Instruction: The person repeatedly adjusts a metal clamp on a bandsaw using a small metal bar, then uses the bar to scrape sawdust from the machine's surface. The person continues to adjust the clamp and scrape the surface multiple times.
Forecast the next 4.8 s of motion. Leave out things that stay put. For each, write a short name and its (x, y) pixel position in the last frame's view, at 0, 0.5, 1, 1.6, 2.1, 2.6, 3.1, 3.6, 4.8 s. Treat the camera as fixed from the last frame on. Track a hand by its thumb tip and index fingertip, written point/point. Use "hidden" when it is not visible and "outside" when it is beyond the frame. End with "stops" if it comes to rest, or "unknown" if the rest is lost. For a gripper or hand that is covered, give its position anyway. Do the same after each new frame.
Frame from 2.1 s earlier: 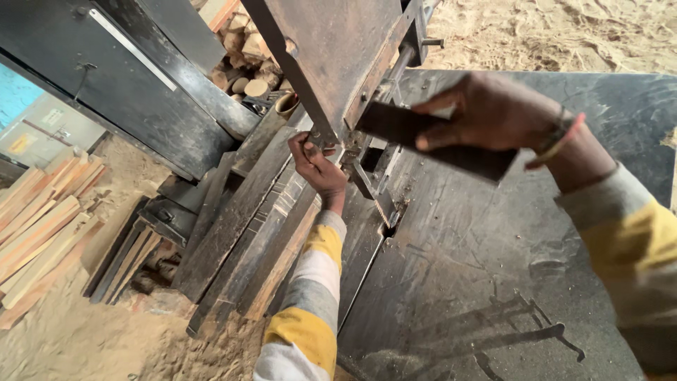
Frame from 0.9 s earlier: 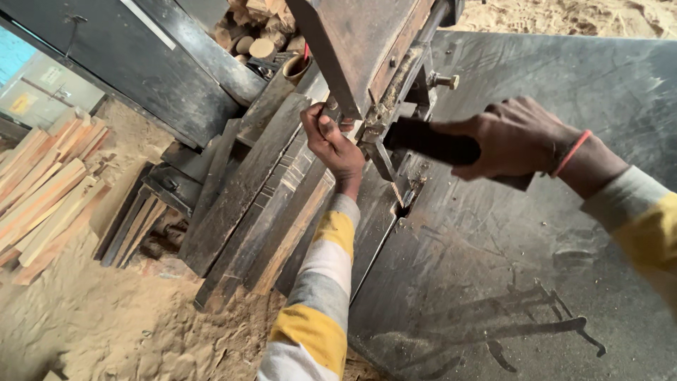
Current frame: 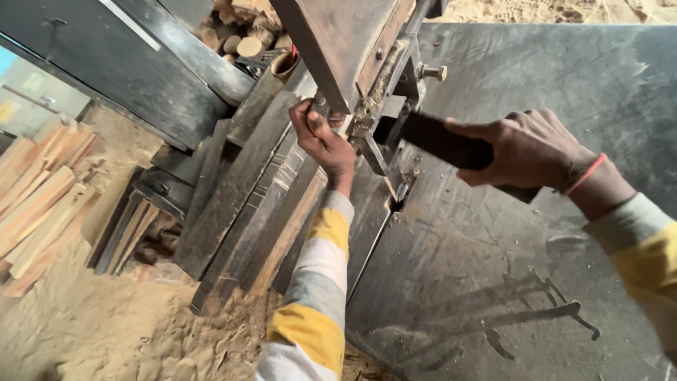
flat dark metal bar: (470, 156) (459, 157) (452, 156) (454, 152) (464, 140) (473, 143) (464, 113) (459, 114) (462, 130)
right hand: (460, 181)/(447, 128) (444, 178)/(440, 135) (437, 177)/(430, 128) (435, 171)/(433, 132) (469, 156)/(452, 130) (494, 158)/(466, 157) (466, 139)/(466, 127) (459, 133)/(466, 137) (460, 139)/(466, 143)

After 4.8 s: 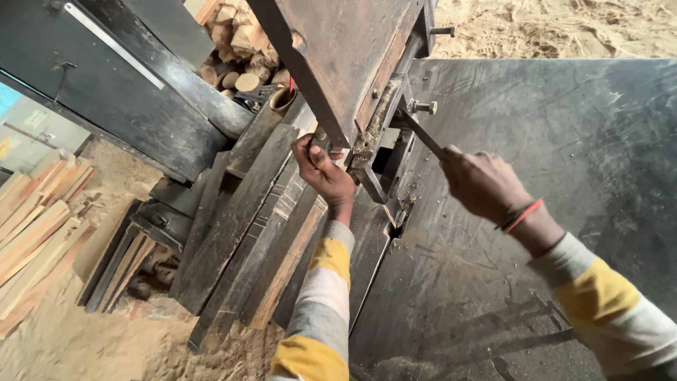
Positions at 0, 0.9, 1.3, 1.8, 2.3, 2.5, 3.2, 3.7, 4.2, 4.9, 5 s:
flat dark metal bar: (446, 158) (473, 159) (514, 206) (531, 214) (539, 230) stops
left hand: (311, 147)/(319, 139) (311, 147)/(318, 136) (326, 175)/(317, 163) (409, 150)/(398, 145) (411, 184)/(388, 195) (412, 182)/(385, 193) (421, 181)/(393, 194) (416, 177)/(390, 193) (413, 181)/(389, 197) stops
right hand: (447, 163)/(453, 166) (468, 160)/(469, 164) (515, 212)/(501, 203) (530, 199)/(524, 188) (431, 117)/(407, 80) (406, 115)/(381, 87) (434, 102)/(442, 82) (402, 74)/(417, 72) (422, 56)/(410, 76) (423, 78)/(397, 99) (402, 81)/(385, 94)

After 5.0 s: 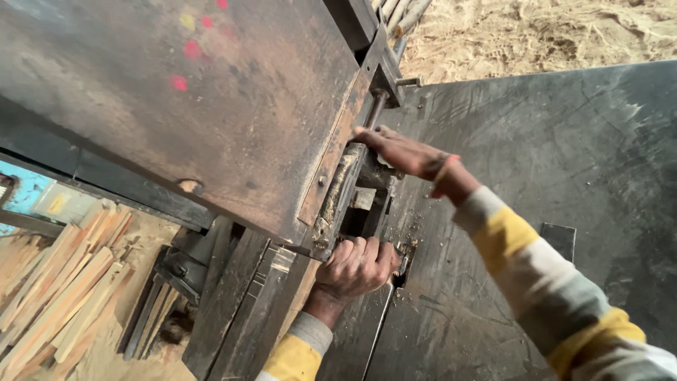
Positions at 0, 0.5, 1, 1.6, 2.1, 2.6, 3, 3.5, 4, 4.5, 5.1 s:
left hand: (391, 246)/(368, 262) (392, 244)/(369, 261) (395, 243)/(372, 260) (399, 247)/(376, 263) (401, 256)/(378, 263) (408, 263)/(384, 264) (342, 275)/(318, 262) (349, 254)/(336, 251) (352, 255)/(343, 257) (354, 252)/(337, 247) (351, 246)/(340, 240)
right hand: (368, 128)/(359, 134) (406, 133)/(385, 150) (378, 145)/(380, 120) (422, 204)/(403, 185) (402, 220)/(368, 206) (393, 248)/(369, 229) (377, 211)/(334, 163) (389, 234)/(332, 197) (382, 241)/(344, 192) (374, 286)/(315, 251) (375, 288)/(317, 251)

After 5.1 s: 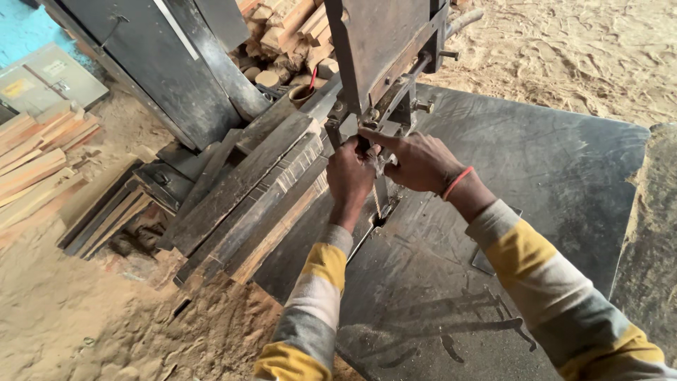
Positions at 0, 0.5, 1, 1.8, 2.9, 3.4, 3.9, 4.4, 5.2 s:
left hand: (372, 150)/(364, 146) (379, 147)/(369, 145) (378, 158)/(371, 149) (352, 146)/(332, 111) (355, 154)/(335, 112) (359, 53)/(344, 4) outside outside (397, 236)/(391, 213)
right hand: (390, 166)/(363, 125) (386, 167)/(362, 126) (387, 170)/(365, 129) (396, 176)/(374, 126) (391, 176)/(377, 126) (385, 111)/(390, 79) outside outside (381, 245)/(396, 219)

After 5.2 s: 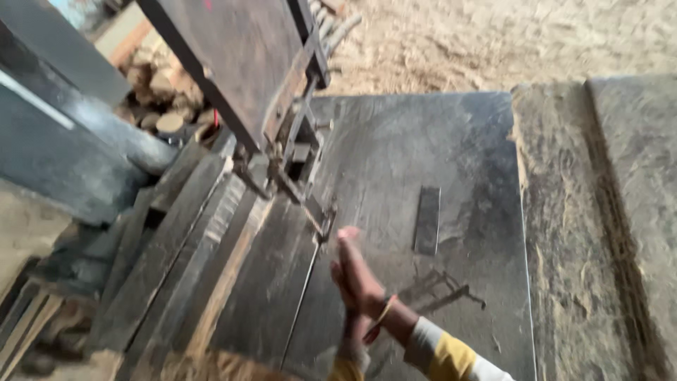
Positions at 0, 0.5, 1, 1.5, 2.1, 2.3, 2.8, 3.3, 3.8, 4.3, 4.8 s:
flat dark metal bar: (427, 220) (427, 220) (427, 220) (429, 218) (428, 232) (424, 242) (380, 271) (359, 211) (347, 186) (341, 186) (337, 207)
left hand: (350, 253)/(339, 231) (353, 260)/(373, 262) (344, 263)/(331, 248) (353, 272)/(332, 247) (358, 286)/(343, 262) (374, 278)/(363, 259) (377, 259)/(381, 258) (313, 199)/(287, 191) (306, 191)/(292, 192) stops
right hand: (338, 266)/(344, 236) (369, 262)/(368, 247) (426, 248)/(441, 224) (437, 246)/(451, 222) (444, 250)/(452, 260) (437, 262)/(439, 272) (385, 296)/(393, 259) (360, 231)/(369, 193) (349, 209)/(353, 168) (346, 212)/(348, 168) (347, 230)/(346, 189)

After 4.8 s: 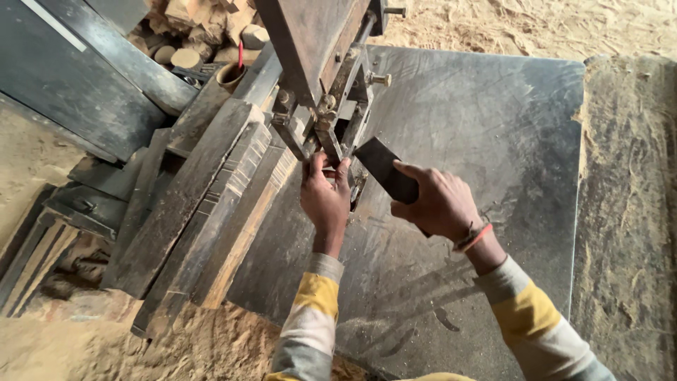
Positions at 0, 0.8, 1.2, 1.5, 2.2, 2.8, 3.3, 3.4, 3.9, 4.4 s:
flat dark metal bar: (396, 184) (405, 180) (401, 173) (386, 176) (379, 167) (384, 157) (390, 156) (393, 158) (428, 146) (422, 166)
right hand: (397, 209)/(397, 162) (395, 194)/(409, 157) (396, 182)/(402, 157) (388, 189)/(389, 164) (382, 182)/(380, 157) (389, 169)/(386, 147) (394, 163)/(389, 143) (396, 167)/(391, 148) (403, 134)/(432, 104) (420, 178)/(424, 152)

